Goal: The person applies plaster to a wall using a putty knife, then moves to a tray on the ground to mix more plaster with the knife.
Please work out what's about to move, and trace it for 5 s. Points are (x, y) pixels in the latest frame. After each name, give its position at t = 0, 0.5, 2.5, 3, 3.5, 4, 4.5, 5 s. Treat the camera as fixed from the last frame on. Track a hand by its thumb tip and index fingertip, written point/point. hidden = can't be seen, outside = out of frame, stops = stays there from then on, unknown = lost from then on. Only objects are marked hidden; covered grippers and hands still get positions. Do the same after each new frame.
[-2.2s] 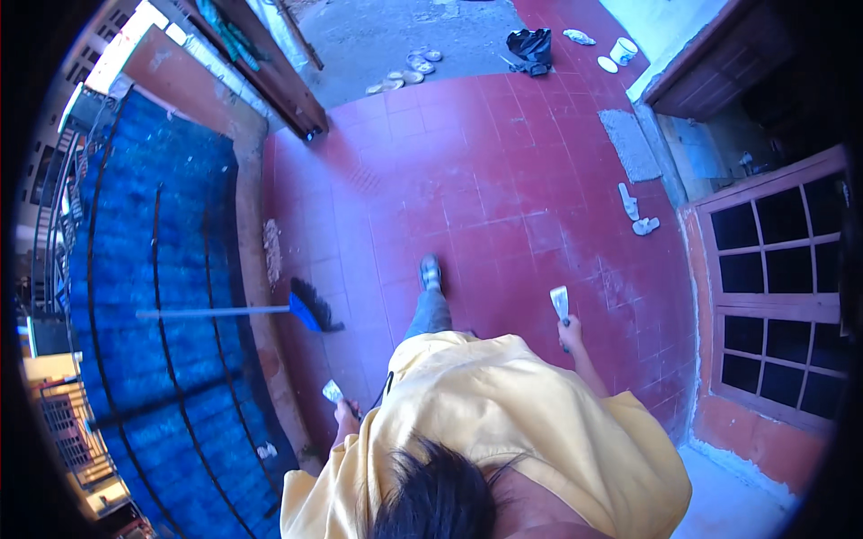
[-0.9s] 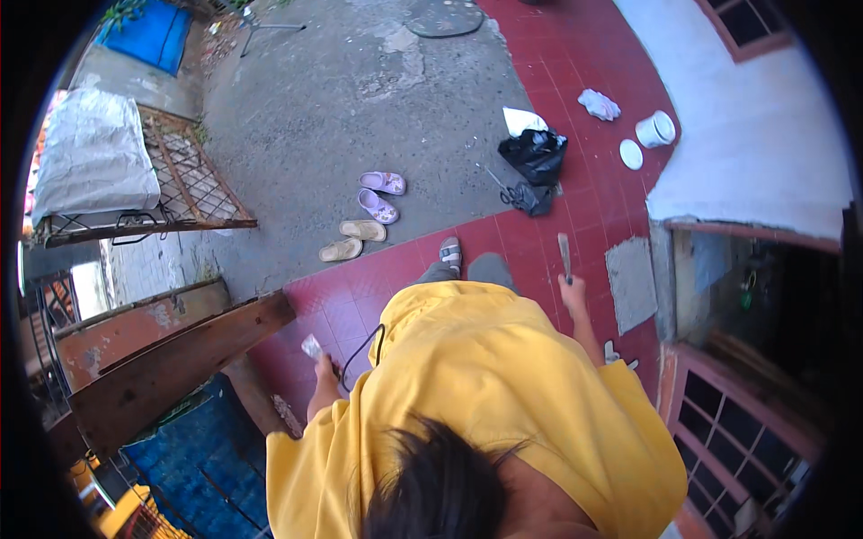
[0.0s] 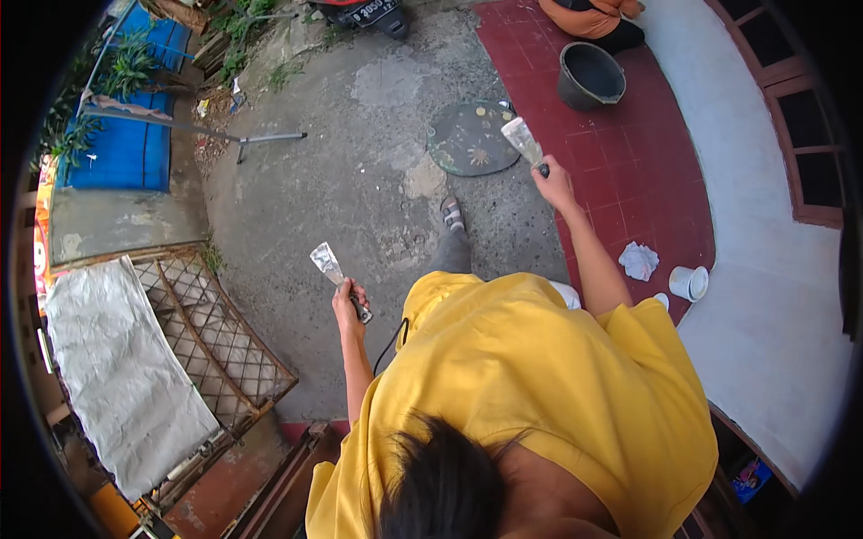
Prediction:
wide putty knife with dark handle: (338, 279) (368, 22) outside outside outside stops
narrow metal putty knife: (529, 148) (602, 190) outside outside outside stops
left hand: (345, 274)/(350, 282) (378, 20)/(381, 28) outside outside outside stops
right hand: (533, 164)/(542, 163) (589, 176)/(593, 188) outside outside outside outside outside outside

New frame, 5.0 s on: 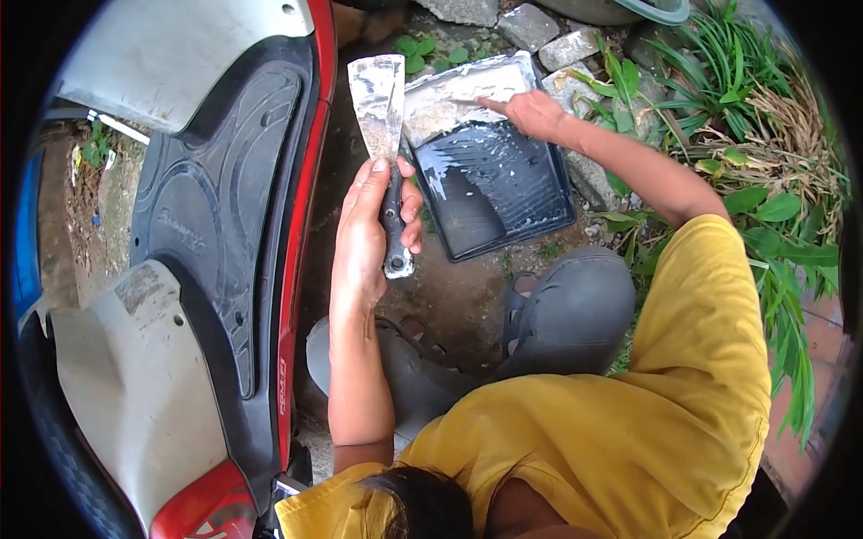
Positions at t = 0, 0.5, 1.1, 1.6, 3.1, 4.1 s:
narrow metal putty knife: (483, 102) (464, 114) (485, 130) (460, 140) (443, 120) (462, 100)
left hand: (381, 157)/(411, 166) (379, 153)/(405, 164) (383, 149)/(410, 162) (387, 151)/(412, 163) (372, 156)/(394, 154) (372, 153)/(396, 150)
right hand: (516, 109)/(480, 93) (504, 116)/(471, 102) (497, 131)/(512, 138) (472, 150)/(477, 147) (450, 130)/(453, 113) (473, 106)/(461, 91)

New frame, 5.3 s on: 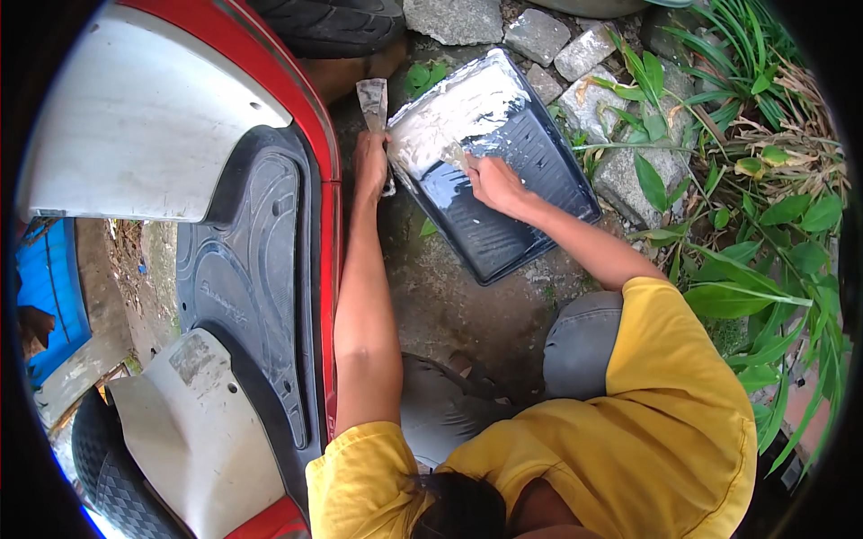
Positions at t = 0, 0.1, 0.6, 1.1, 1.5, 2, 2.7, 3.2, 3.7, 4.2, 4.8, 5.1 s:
wide putty knife with dark handle: (376, 127) (384, 124) (386, 131) (396, 154) (399, 153) (411, 144) (399, 155) (403, 152) (402, 156) (405, 153) stops
narrow metal putty knife: (461, 159) (459, 157) (483, 155) (448, 153) (451, 146) (482, 147) (521, 124) (478, 149) (471, 161) (451, 147) (450, 132) (442, 133)
left hand: (382, 127)/(389, 131) (384, 131)/(392, 138) (386, 132)/(397, 140) (400, 156)/(409, 159) (398, 155)/(412, 158) (407, 147)/(418, 152) (398, 155)/(412, 160) (399, 155)/(414, 160) (398, 158)/(413, 162) (407, 157)/(419, 161) stops
right hand: (476, 167)/(475, 155) (465, 164)/(463, 148) (497, 163)/(495, 152) (493, 156)/(470, 146) (474, 154)/(471, 152) (490, 154)/(479, 143) (543, 122)/(541, 129) (488, 149)/(490, 151) (482, 164)/(485, 165) (473, 146)/(470, 147) (473, 135)/(473, 131) (458, 129)/(458, 126)

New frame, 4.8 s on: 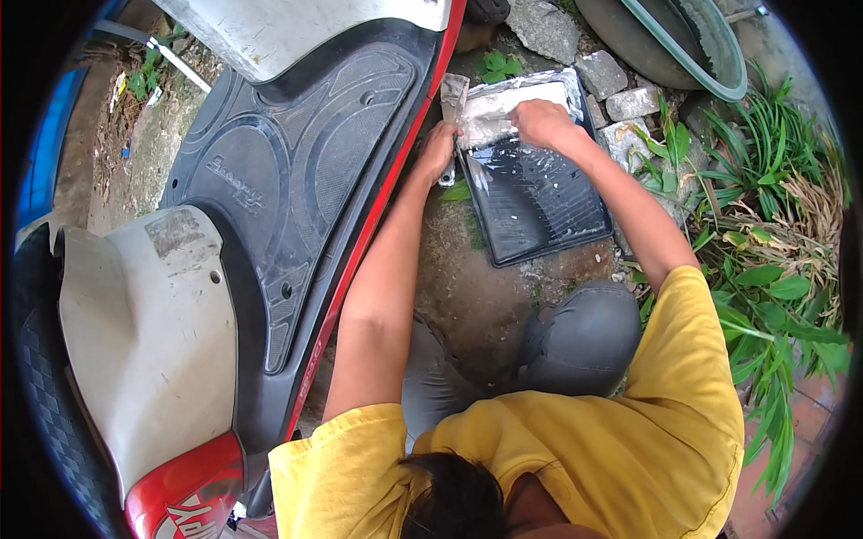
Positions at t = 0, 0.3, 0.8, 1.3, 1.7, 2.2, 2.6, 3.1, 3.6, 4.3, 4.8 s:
wide putty knife with dark handle: (452, 119) (457, 120) (457, 121) (454, 119) (455, 122) (446, 124) (448, 125) (446, 124) (444, 125) (454, 130) (525, 185)
narrow metal putty knife: (506, 117) (499, 115) (503, 125) (474, 128) (548, 124) (530, 140) (504, 141) (500, 149) (490, 152) (509, 154) (569, 186)
left hand: (454, 122)/(461, 129) (458, 121)/(465, 129) (457, 124)/(465, 130) (451, 120)/(460, 127) (453, 121)/(462, 129) (448, 124)/(456, 133) (448, 123)/(456, 132) (449, 123)/(457, 132) (447, 125)/(454, 134) (454, 131)/(459, 142) (531, 184)/(530, 191)
right hand: (527, 127)/(525, 125) (517, 117)/(515, 115) (524, 120)/(520, 117) (489, 142)/(489, 137) (558, 119)/(562, 126) (540, 136)/(546, 143) (518, 142)/(517, 143) (513, 151)/(511, 147) (501, 155)/(501, 157) (517, 157)/(514, 157) (583, 199)/(581, 184)

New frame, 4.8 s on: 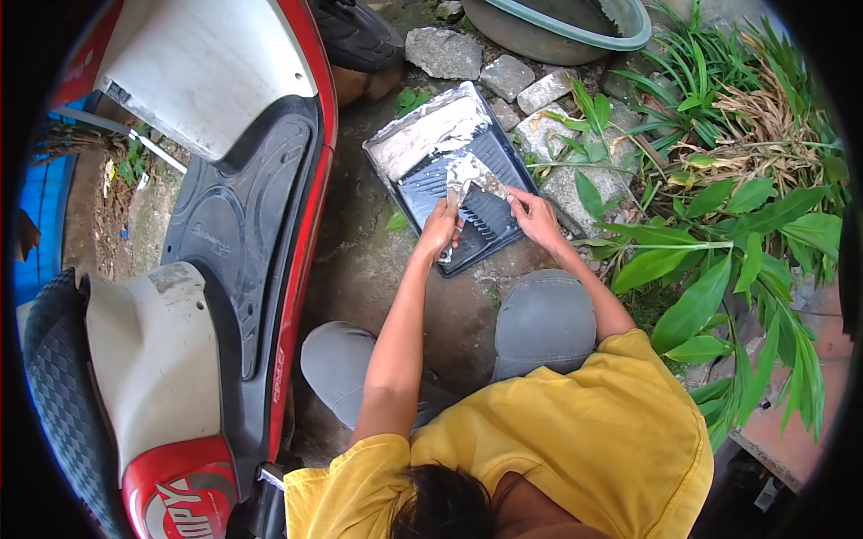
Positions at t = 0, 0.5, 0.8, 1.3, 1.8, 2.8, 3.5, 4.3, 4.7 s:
wide putty knife with dark handle: (453, 198) (466, 206) (461, 205) (455, 218) stops
narrow metal putty knife: (496, 187) (498, 191) (516, 198) (513, 218) (510, 204) (483, 196) (480, 202) (480, 201) (476, 209)
left hand: (457, 195)/(461, 202) (467, 204)/(473, 206) (460, 207)/(466, 209) (450, 220)/(448, 219) (459, 213)/(463, 224) (466, 218)/(469, 219) stops
right hand: (512, 195)/(508, 182) (519, 206)/(508, 189) (530, 207)/(529, 197) (528, 226)/(529, 223) (528, 212)/(530, 203) (507, 215)/(491, 195) (494, 222)/(485, 202) (496, 221)/(485, 199) (495, 223)/(481, 206)

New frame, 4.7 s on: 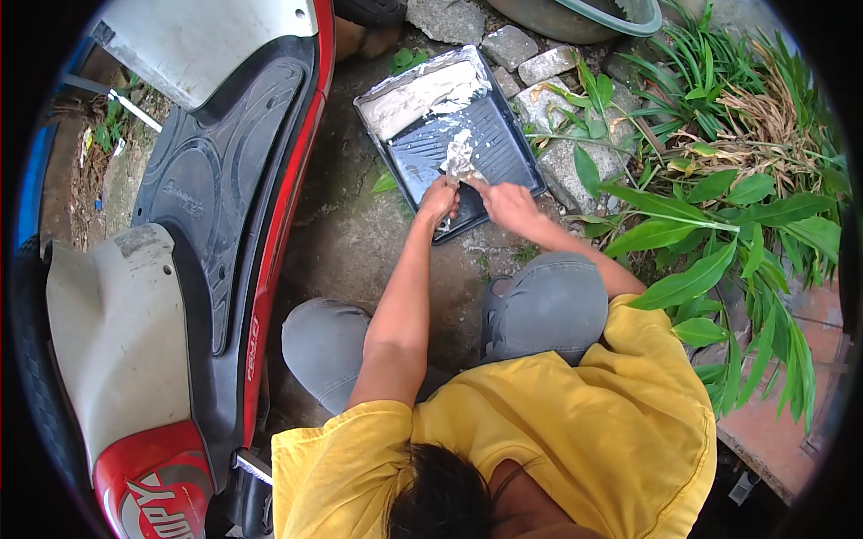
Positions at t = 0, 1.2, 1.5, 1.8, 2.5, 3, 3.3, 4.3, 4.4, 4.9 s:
wide putty knife with dark handle: (450, 182) (451, 179) (446, 169) (456, 170) (442, 164) (445, 166) (443, 168) (441, 166) (442, 163) (439, 154)
narrow metal putty knife: (468, 175) (469, 168) (477, 174) (474, 137) (461, 155) (478, 166) (480, 142) (470, 165) (487, 159) (470, 160)
left hand: (455, 182)/(458, 183) (456, 180)/(458, 180) (452, 173)/(453, 175) (459, 174)/(459, 173) (449, 161)/(449, 163) (453, 168)/(452, 168) (450, 170)/(449, 170) (449, 167)/(448, 166) (450, 165)/(450, 164) (441, 164)/(437, 157)
right hand: (487, 190)/(473, 173) (489, 182)/(476, 164) (496, 180)/(482, 170) (489, 148)/(478, 139) (477, 163)/(463, 147) (496, 173)/(490, 161) (491, 152)/(483, 141) (486, 175)/(478, 159) (496, 164)/(488, 147) (485, 171)/(478, 155)

